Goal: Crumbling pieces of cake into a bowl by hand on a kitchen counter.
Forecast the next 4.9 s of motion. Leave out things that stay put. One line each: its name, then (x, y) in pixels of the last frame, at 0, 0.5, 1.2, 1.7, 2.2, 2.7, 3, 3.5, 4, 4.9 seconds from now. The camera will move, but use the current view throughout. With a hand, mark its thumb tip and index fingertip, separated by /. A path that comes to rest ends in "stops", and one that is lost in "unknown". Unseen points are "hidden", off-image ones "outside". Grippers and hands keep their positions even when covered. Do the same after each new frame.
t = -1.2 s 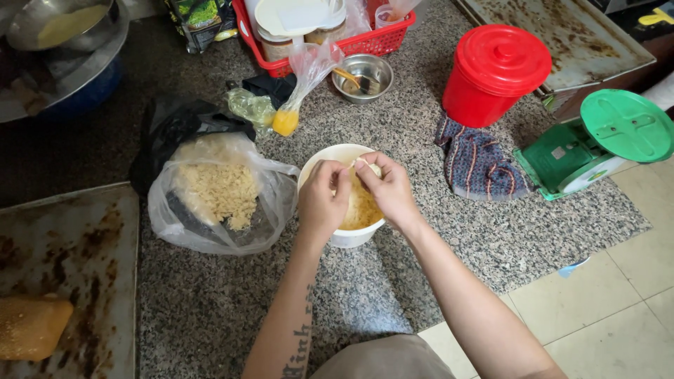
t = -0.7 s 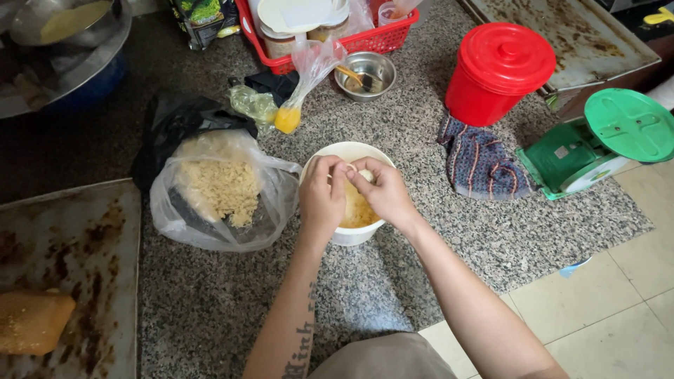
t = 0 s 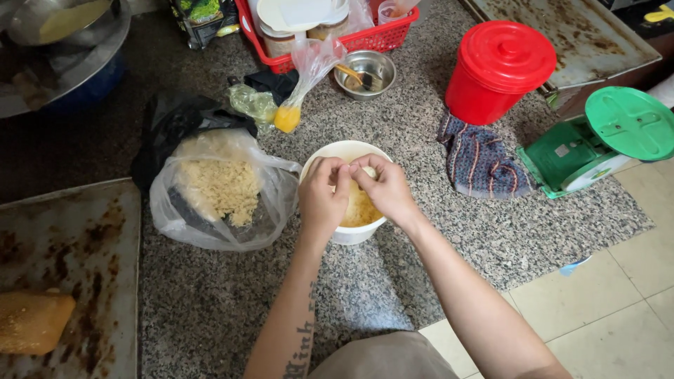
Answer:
left hand: (346, 168)/(345, 169) (349, 170)/(347, 171) (347, 171)/(345, 172) (349, 174)/(346, 176) (322, 166)/(325, 170) (342, 167)/(342, 171) (348, 171)/(349, 170) (333, 170)/(332, 170) (347, 170)/(347, 171) (343, 169)/(344, 169)
right hand: (351, 171)/(349, 172) (356, 173)/(353, 172) (351, 172)/(349, 171) (353, 175)/(351, 176) (373, 158)/(366, 164) (361, 160)/(357, 164) (353, 165)/(352, 165) (361, 162)/(355, 164) (352, 166)/(350, 168) (351, 166)/(349, 167)

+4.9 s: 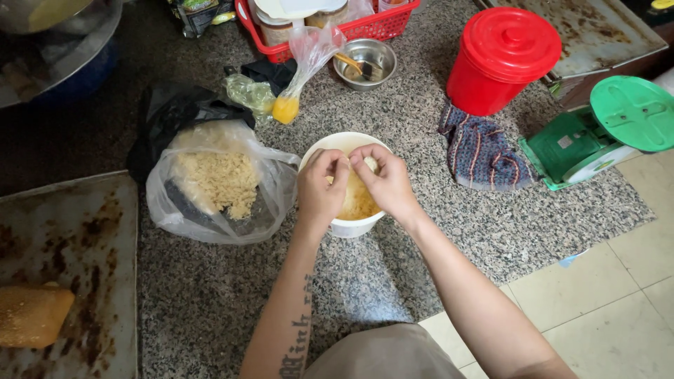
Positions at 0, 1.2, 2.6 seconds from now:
left hand: (344, 162)/(345, 162) (347, 166)/(347, 167) (332, 155)/(334, 159)
right hand: (352, 159)/(350, 160) (361, 155)/(354, 160) (370, 147)/(364, 153)

